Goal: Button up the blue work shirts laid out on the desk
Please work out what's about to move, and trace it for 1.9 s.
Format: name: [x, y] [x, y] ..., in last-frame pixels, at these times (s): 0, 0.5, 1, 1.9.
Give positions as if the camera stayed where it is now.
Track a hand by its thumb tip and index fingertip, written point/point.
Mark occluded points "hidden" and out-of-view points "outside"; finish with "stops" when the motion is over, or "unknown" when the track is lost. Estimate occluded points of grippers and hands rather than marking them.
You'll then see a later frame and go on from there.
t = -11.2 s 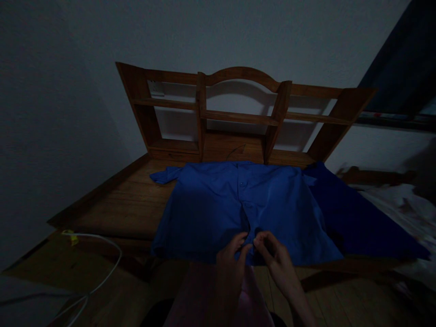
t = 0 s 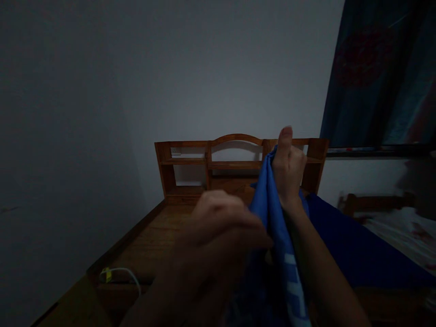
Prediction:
blue work shirt with yellow stripe: [276, 250] [288, 258] [264, 260] [260, 186]
left hand: [261, 243]/[280, 232] outside unknown
right hand: [284, 135]/[274, 164] [285, 139]/[279, 160] [270, 173]/[275, 182] [273, 151]/[281, 150]

